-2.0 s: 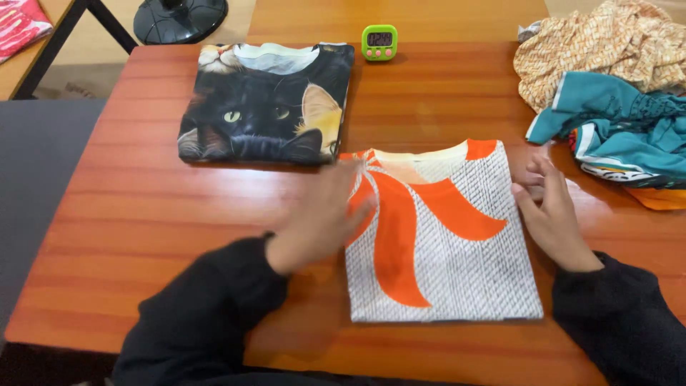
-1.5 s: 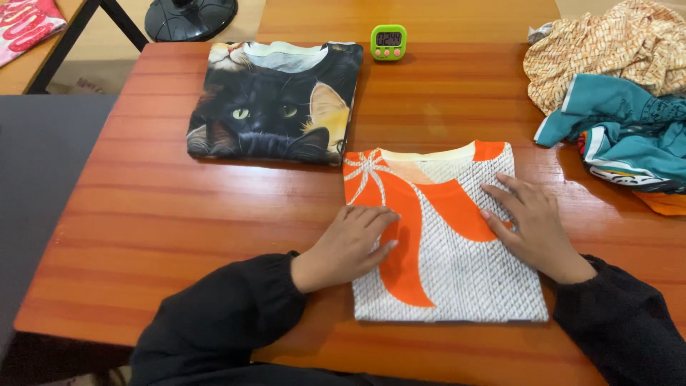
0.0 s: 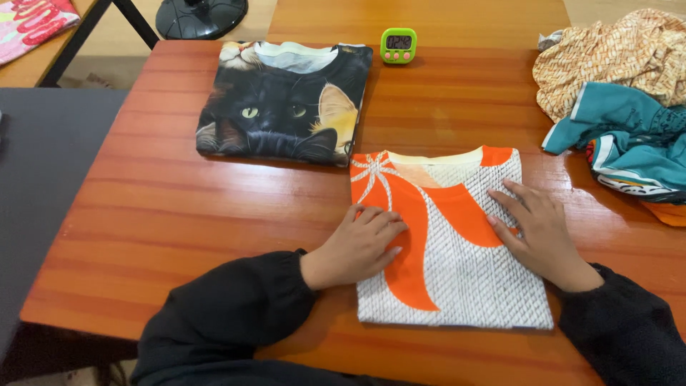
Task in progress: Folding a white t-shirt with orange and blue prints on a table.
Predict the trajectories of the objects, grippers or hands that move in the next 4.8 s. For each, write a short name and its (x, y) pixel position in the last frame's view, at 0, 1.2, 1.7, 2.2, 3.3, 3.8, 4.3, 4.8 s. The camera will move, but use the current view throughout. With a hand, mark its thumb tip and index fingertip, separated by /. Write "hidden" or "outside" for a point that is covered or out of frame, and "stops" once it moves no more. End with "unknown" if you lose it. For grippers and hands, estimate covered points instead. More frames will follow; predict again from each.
left hand: (396, 252)/(402, 228) (393, 261)/(408, 252) (390, 255)/(408, 247) (396, 248)/(394, 189) (398, 250)/(390, 188) (399, 254)/(398, 199) (399, 257)/(405, 204) (397, 254)/(409, 213)
right hand: (493, 223)/(491, 194) (488, 225)/(494, 193) (458, 256)/(453, 216) stops

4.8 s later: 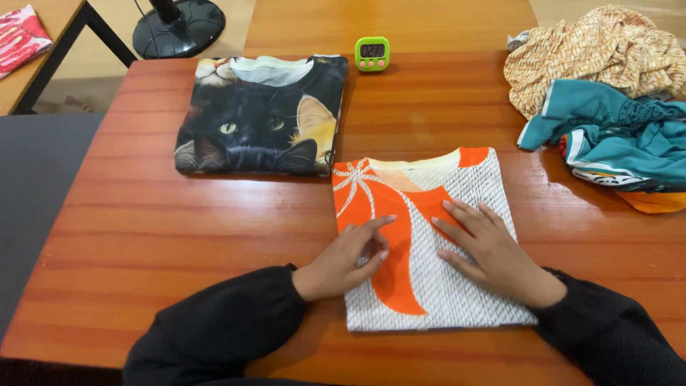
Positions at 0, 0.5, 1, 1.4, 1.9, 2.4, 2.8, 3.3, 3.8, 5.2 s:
left hand: (383, 258)/(392, 216) (381, 259)/(393, 220) (403, 344)/(426, 294) (391, 354)/(415, 296) (394, 318)/(395, 248) (392, 320)/(398, 252) (393, 320)/(399, 252) (393, 317)/(397, 251) (392, 315)/(395, 250) (326, 199)/(331, 196)
right hand: (442, 256)/(437, 221) (422, 308)/(407, 285) (450, 367)/(420, 302) (461, 372)/(422, 316) (478, 339)/(425, 251) (477, 332)/(438, 253) (476, 340)/(434, 257) (474, 339)/(431, 253) (468, 339)/(422, 255) (495, 200)/(502, 213)

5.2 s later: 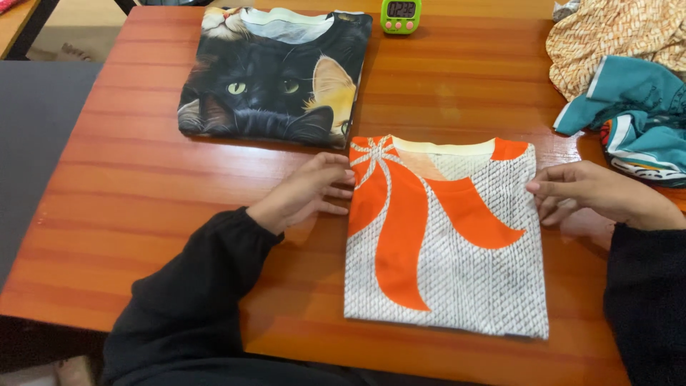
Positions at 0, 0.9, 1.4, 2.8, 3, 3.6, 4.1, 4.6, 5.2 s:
folded white t-shirt with orange print: (444, 234) (444, 234) (444, 234) (474, 248) (470, 269) (249, 54) (270, 56) (279, 49) (284, 45)
left hand: (349, 171)/(352, 167) (371, 193)/(378, 182) (371, 196)/(369, 155) (406, 244)/(400, 204) (402, 253)/(399, 210) (146, 4)/(190, 16) (206, 51)/(215, 36) (206, 51)/(210, 39) (209, 80)/(205, 60)
right hand: (529, 183)/(533, 197) (536, 170)/(521, 173) (522, 173)/(515, 152) (546, 204)/(522, 186) (533, 240)/(522, 199) (352, 35)/(338, 30) (335, 62)/(334, 39) (338, 54)/(342, 38) (337, 71)/(354, 39)

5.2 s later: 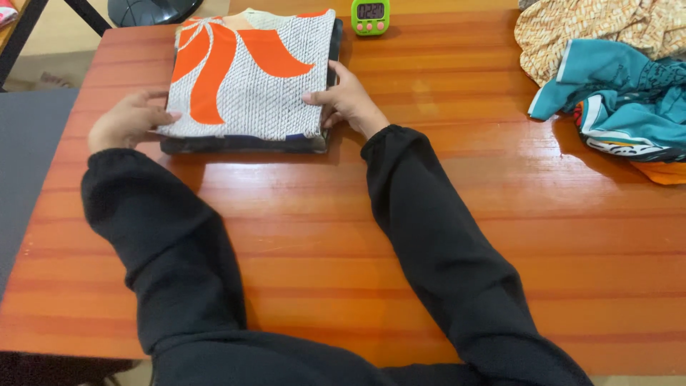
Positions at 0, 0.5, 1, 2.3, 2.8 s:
folded white t-shirt with orange print: (249, 75) (230, 86) stops
left hand: (177, 114)/(172, 94) outside outside/(210, 32) (293, 0)/(282, 24) outside/(297, 20)
right hand: (304, 96)/(319, 63) (422, 33)/(426, 33) outside (365, 5)/outside (343, 42)/outside

